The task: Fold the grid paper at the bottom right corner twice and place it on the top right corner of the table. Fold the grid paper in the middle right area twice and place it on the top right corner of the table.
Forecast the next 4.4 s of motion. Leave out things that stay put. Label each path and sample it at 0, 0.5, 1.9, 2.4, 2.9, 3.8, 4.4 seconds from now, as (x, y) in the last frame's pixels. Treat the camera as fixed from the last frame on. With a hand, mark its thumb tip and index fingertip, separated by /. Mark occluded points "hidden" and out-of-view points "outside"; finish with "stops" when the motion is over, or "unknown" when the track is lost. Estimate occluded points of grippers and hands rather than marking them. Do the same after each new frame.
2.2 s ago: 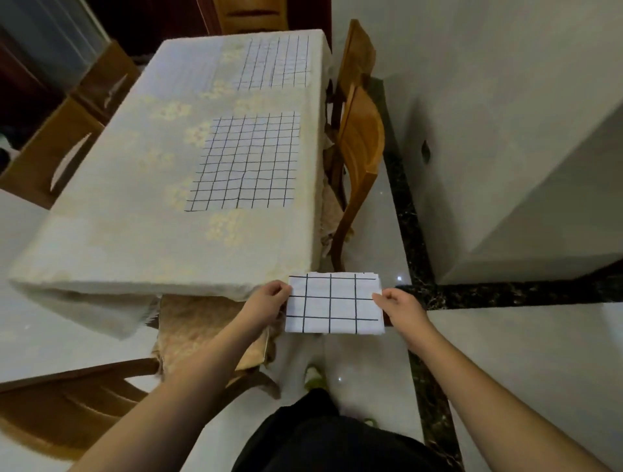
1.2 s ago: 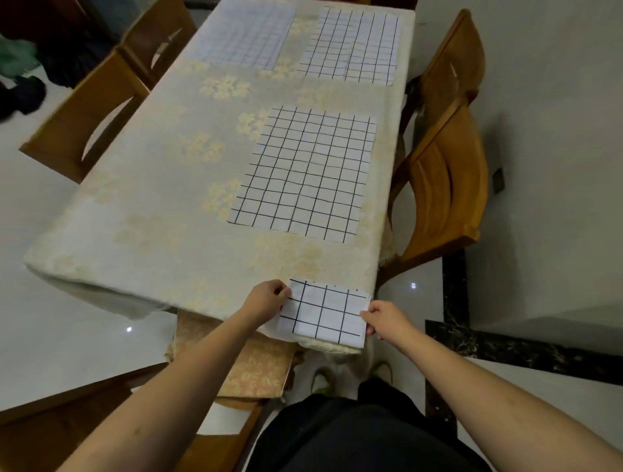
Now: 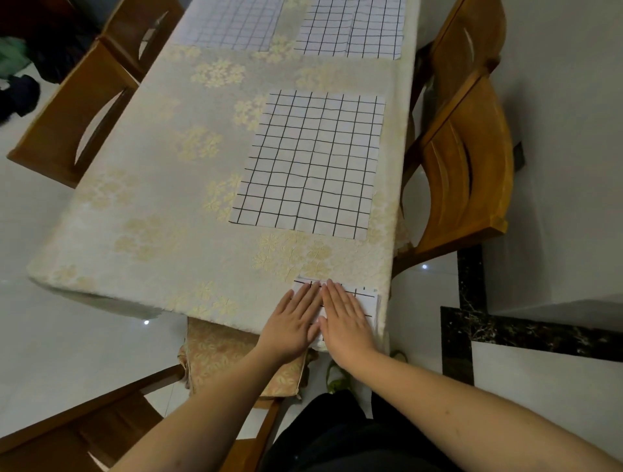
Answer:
left hand: (319, 320)/(318, 291) (314, 318)/(306, 282) (329, 410)/(313, 380) outside outside outside outside
right hand: (322, 318)/(331, 294) (335, 313)/(346, 284) (371, 398)/(373, 358) outside/(305, 434) outside outside outside

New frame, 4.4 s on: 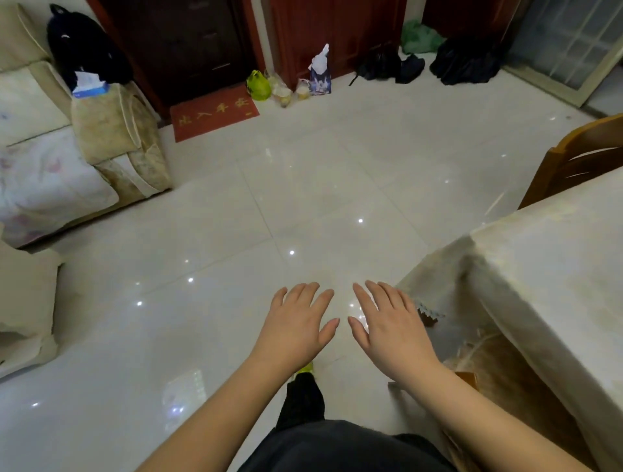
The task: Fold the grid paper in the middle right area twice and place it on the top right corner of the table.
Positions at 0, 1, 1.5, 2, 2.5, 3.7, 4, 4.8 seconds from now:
left hand: (337, 315)/(330, 285) (368, 166)/(369, 162) (443, 121)/(444, 121) (505, 99)/(511, 104) (573, 97)/(584, 107) outside outside outside
right hand: (353, 318)/(363, 294) (389, 168)/(401, 167) (463, 130)/(478, 123) (533, 106)/(546, 115) (574, 111)/(588, 127) outside outside outside

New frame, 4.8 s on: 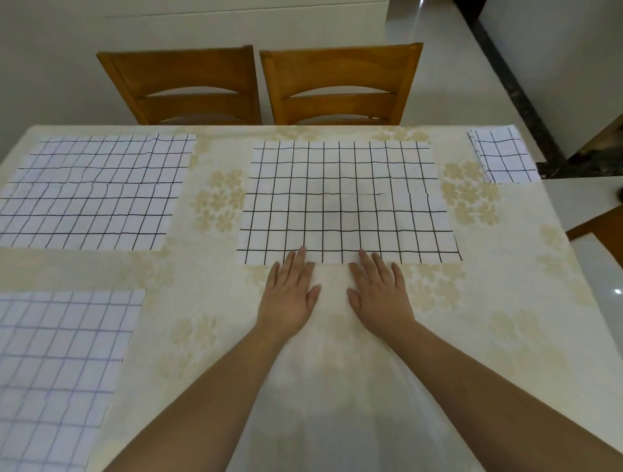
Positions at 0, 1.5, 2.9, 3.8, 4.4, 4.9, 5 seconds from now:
white paper with black grid: (346, 199) (375, 424) (367, 385) (364, 380) (364, 379) (365, 383) (366, 386)
left hand: (317, 285)/(308, 265) outside (336, 391)/(336, 352) (316, 380)/(314, 372) (309, 370)/(310, 369) (315, 378)/(316, 368) (312, 391)/(311, 378)
right hand: (353, 291)/(359, 273) outside (371, 407)/(368, 368) (392, 385)/(396, 381) (399, 379)/(404, 381) (406, 393)/(412, 391) (408, 394)/(415, 392)

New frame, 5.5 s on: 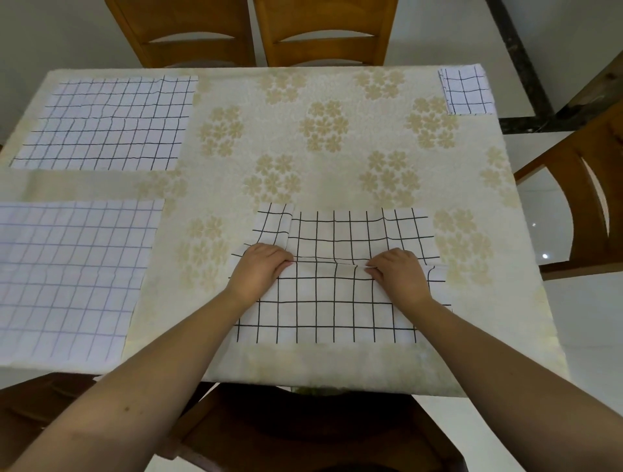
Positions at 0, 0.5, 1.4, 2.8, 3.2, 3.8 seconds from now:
white paper with black grid: (335, 265) (335, 268) (333, 282) (308, 217) (326, 275) (327, 280)
left hand: (289, 259)/(289, 260) (278, 266)/(276, 264) (248, 267)/(242, 266) (198, 224)/(200, 222) (223, 303)/(228, 304) (278, 309)/(279, 300)
right hand: (368, 272)/(371, 269) (377, 269)/(378, 268) (410, 276)/(415, 280) (415, 229)/(408, 227) (402, 318)/(390, 306) (394, 324)/(392, 314)

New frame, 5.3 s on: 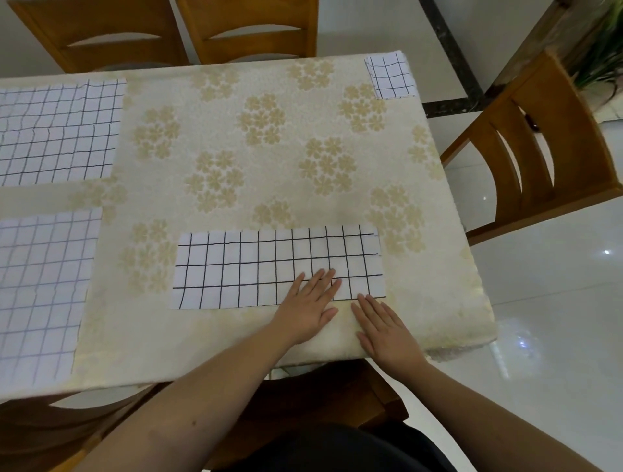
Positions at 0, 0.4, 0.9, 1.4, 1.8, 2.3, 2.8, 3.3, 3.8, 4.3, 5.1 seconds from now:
white paper with black grid: (277, 267) (277, 265) (281, 264) (282, 264) (290, 265) (285, 267) (318, 259) (338, 260) (338, 262) (335, 264) (330, 265)
left hand: (334, 306)/(336, 276) (340, 312)/(344, 292) (292, 308)/(296, 280) (182, 288)/(174, 276) (183, 286)/(177, 291) (206, 269)/(208, 267) (317, 268)/(321, 265) (319, 275)/(317, 254) (310, 279)/(302, 253) (305, 283)/(297, 257) (304, 262)/(303, 238)
right hand: (359, 330)/(357, 304) (341, 279)/(341, 260) (333, 268)/(337, 243) (333, 268)/(340, 245) (281, 305)/(282, 282) (271, 302)/(280, 275) (333, 233)/(323, 259) (373, 250)/(390, 258) (379, 259)/(387, 267) (381, 257)/(386, 253) (339, 263)/(347, 238)

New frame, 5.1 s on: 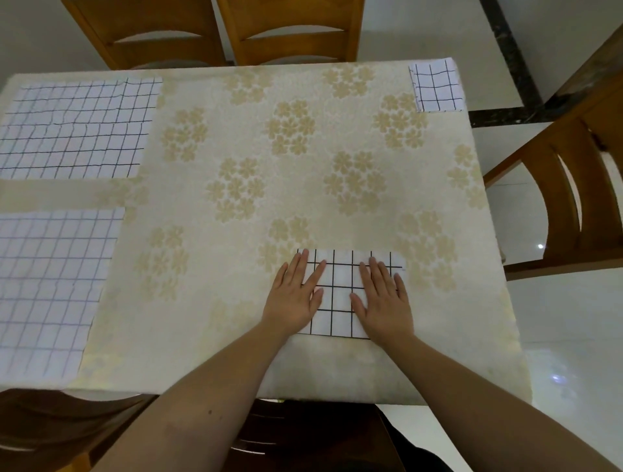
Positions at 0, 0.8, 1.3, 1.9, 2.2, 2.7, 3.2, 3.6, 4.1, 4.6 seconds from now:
white paper with black grid: (346, 294) (348, 295) (349, 302) (340, 320) (342, 317) (325, 320) (296, 309) (289, 312) (296, 315) (301, 268)
left hand: (318, 288)/(319, 260) (330, 270)/(337, 252) (336, 254)/(327, 256) (309, 297)/(294, 298) (318, 292)/(311, 283) (301, 301)/(299, 274) (282, 300)/(283, 269) (272, 301)/(275, 269) (255, 294)/(255, 267) (260, 284)/(264, 273)
right hand: (355, 293)/(367, 265) (358, 312)/(358, 297) (370, 335)/(361, 343) (391, 293)/(392, 298) (399, 332)/(401, 331) (368, 337)/(375, 339) (339, 321)/(341, 318) (320, 320)/(330, 331) (335, 302)/(346, 290) (342, 293)/(342, 289)

